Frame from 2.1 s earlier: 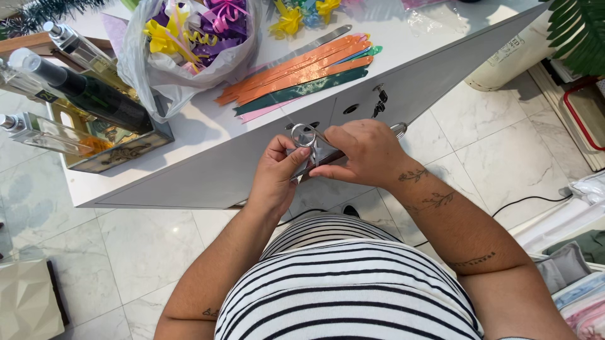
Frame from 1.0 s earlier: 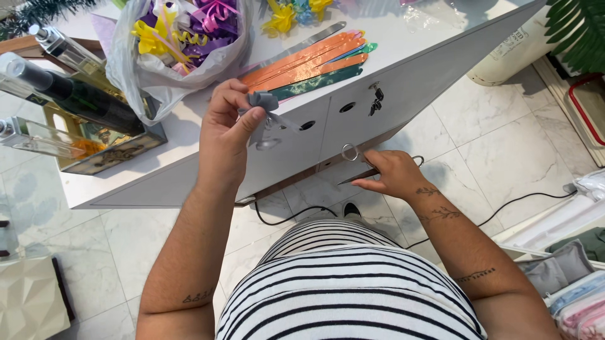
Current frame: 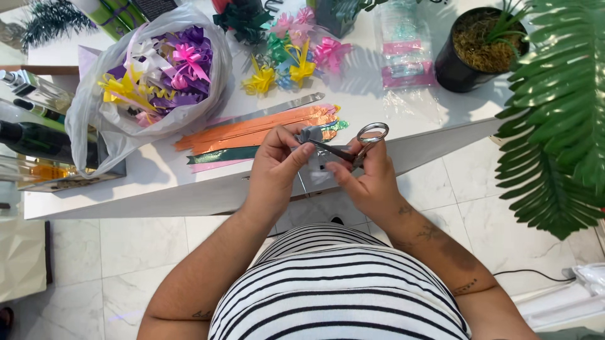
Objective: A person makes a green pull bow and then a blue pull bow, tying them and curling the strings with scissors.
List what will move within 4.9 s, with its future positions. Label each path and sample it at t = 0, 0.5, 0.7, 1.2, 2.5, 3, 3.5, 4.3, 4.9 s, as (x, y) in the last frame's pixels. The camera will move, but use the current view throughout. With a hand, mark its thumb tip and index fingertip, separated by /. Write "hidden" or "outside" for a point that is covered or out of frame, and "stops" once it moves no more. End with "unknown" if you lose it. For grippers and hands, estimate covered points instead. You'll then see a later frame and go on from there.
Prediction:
metal scissors: (357, 155) (359, 143) (357, 142) (348, 161) (385, 125) (387, 99) (399, 87) (399, 87) (381, 103)
silver-blue pull bow: (311, 138) (312, 138) (315, 144) (292, 133) (265, 88) (271, 95) (300, 108) (249, 81) (261, 100)
left hand: (314, 144)/(298, 150) (320, 146)/(305, 123) (321, 151)/(308, 138) (290, 136)/(278, 137) (262, 96)/(258, 83) (265, 103)/(265, 72) (298, 115)/(301, 86) (245, 90)/(239, 61) (250, 105)/(255, 81)
right hand: (333, 164)/(352, 153) (330, 152)/(357, 141) (330, 154)/(352, 144) (343, 195)/(342, 176) (366, 141)/(378, 128) (376, 109)/(364, 93) (334, 117)/(326, 106) (357, 147)/(356, 135) (380, 117)/(384, 103)

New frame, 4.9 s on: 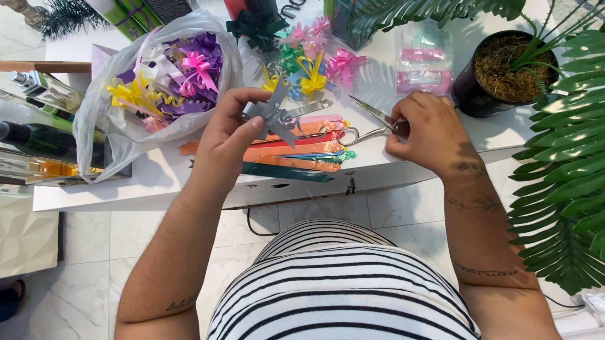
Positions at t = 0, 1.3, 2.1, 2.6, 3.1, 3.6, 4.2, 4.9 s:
metal scissors: (391, 127) (396, 99) (396, 111) (402, 125) (441, 159) (444, 143) (432, 127) (434, 131)
silver-blue pull bow: (268, 114) (264, 45) (272, 65) stops
dark green pull bow ribbon: (274, 171) (274, 171) (274, 171) (274, 171) (274, 171) (274, 171) (274, 171) (263, 178)
bunch of colorful flat ribbon strips: (274, 144) (274, 144) (274, 144) (274, 144) (274, 144) (274, 144) (274, 144) (245, 132)
clear and pink plastic packets: (423, 68) (423, 68) (423, 68) (423, 68) (429, 63) (429, 54) (417, 50) (417, 50)
left hand: (256, 120)/(264, 95) (257, 57)/(264, 23) (284, 183)/(292, 151) (358, 151)/(373, 125) (408, 117)/(413, 85) (389, 54)/(397, 57) (289, 163)/(300, 151) (261, 181)/(262, 175)
right hand: (391, 135)/(397, 121) (402, 104)/(379, 77) (397, 121)/(388, 91) (409, 134)/(396, 102) (437, 170)/(420, 140) (427, 156)/(425, 124) (442, 141)/(425, 116) (300, 153)/(298, 122)

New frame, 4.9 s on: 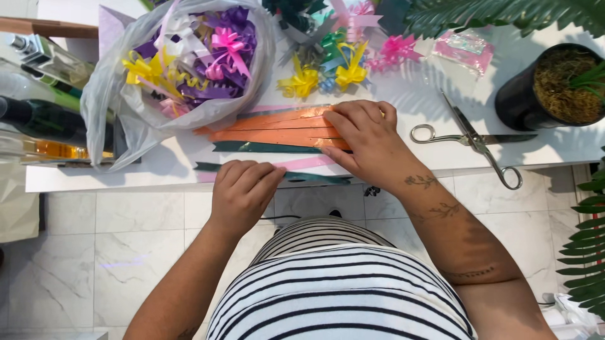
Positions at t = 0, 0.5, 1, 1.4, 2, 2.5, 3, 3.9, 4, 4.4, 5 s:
dark green pull bow ribbon: (288, 176) (286, 168) (289, 170) (304, 184) (247, 243) (265, 246) (263, 246) (265, 251) (263, 256) stops
bunch of colorful flat ribbon strips: (284, 129) (279, 140) stops
left hand: (281, 176)/(283, 171) (269, 164)/(271, 162) (263, 172)/(266, 166) (233, 201)/(241, 191) (250, 253)/(244, 247) (240, 247)/(254, 245) (246, 253)/(259, 250) (252, 266)/(250, 256) (251, 270)/(253, 258) (260, 262)/(260, 248) (261, 258)/(260, 253)
right hand: (325, 150)/(326, 116) (325, 157)/(318, 136) (332, 175)/(319, 165) (386, 172)/(378, 174) (243, 264)/(239, 255) (262, 257)/(250, 247) (267, 266)/(259, 260) (263, 257)/(258, 253) (262, 258)/(255, 255) (261, 256)/(254, 254) (263, 255)/(264, 252)

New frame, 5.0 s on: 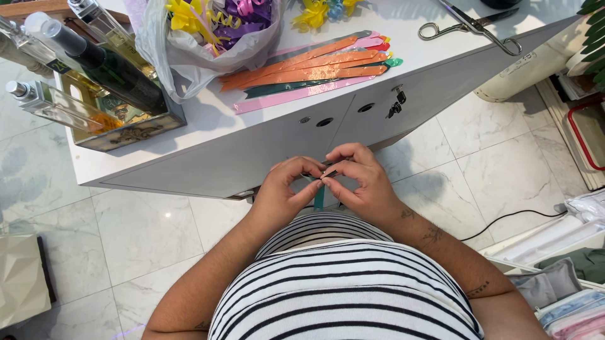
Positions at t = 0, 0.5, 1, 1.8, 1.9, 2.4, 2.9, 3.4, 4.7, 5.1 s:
dark green pull bow ribbon: (320, 189) (318, 185) (315, 182) (314, 195) (314, 198) (309, 203) (313, 202) (318, 204) (316, 190) (321, 189)
left hand: (323, 182)/(322, 177) (324, 181)/(326, 178) (312, 176)/(316, 172) (314, 189)/(313, 187) (314, 190)/(314, 189) (309, 194)/(310, 194) (314, 195)/(313, 195) (319, 197)/(315, 198) (312, 183)/(313, 183) (309, 182)/(315, 176)
right hand: (325, 178)/(325, 176) (327, 172)/(328, 171) (341, 159)/(341, 160) (347, 129)/(341, 134) (347, 123)/(343, 129) (362, 93)/(357, 98) (379, 84)/(375, 86) (381, 78)/(383, 85) (343, 166)/(339, 170) (319, 176)/(320, 176)

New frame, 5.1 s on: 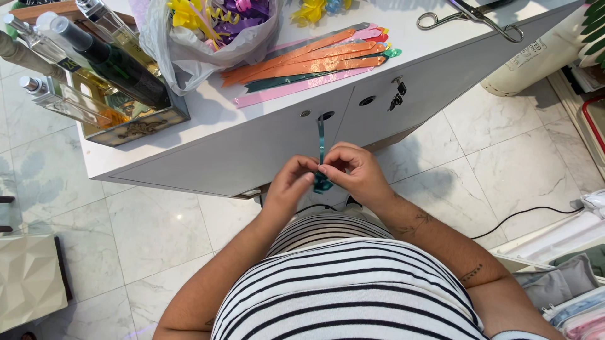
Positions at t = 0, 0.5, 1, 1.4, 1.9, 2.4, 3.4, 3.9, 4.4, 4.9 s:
dark green pull bow ribbon: (321, 181) (319, 183) (326, 182) (328, 186) (319, 195) (317, 199) (310, 157) (316, 157) (319, 166) (327, 171)
left hand: (310, 175)/(316, 169) (323, 174)/(318, 164) (325, 177)/(323, 172) (325, 178)/(322, 179) (314, 189)/(314, 188) (314, 192)/(314, 190) (304, 153)/(306, 146) (310, 152)/(310, 149) (316, 161)/(317, 160) (321, 175)/(321, 170)
right hand: (319, 167)/(320, 168) (320, 168)/(321, 169) (324, 164)/(328, 167) (335, 153)/(338, 154) (416, 104)/(439, 92) (323, 177)/(312, 170) (311, 178)/(316, 175) (306, 186)/(306, 179) (326, 166)/(327, 164) (331, 152)/(325, 157)

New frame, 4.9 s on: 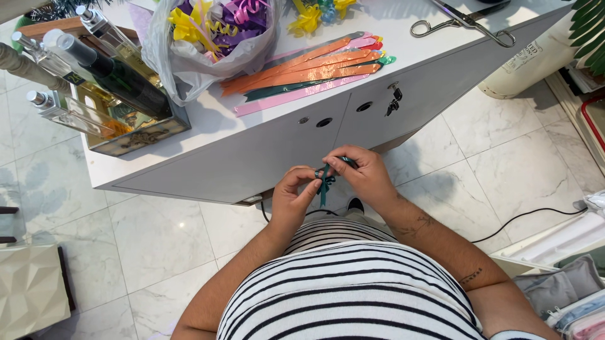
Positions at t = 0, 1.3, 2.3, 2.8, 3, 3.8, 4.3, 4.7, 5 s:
dark green pull bow ribbon: (325, 177) (326, 193) (323, 189) (327, 192) (326, 192) (319, 180) (323, 182) (322, 181) (310, 177)
left hand: (320, 181)/(319, 175) (324, 192)/(325, 184) (317, 185)/(325, 167) (319, 187)/(327, 165) (318, 186)/(320, 163) (313, 178)/(314, 176) (319, 181)/(317, 178) (313, 179)/(310, 177) (307, 177)/(303, 177)
right hand: (328, 157)/(323, 162) (328, 190)/(330, 186) (316, 174)/(324, 183) (318, 176)/(317, 183) (319, 176)/(321, 178) (323, 167)/(319, 169) (321, 166)/(319, 170) (328, 156)/(324, 159) (326, 162)/(324, 168)

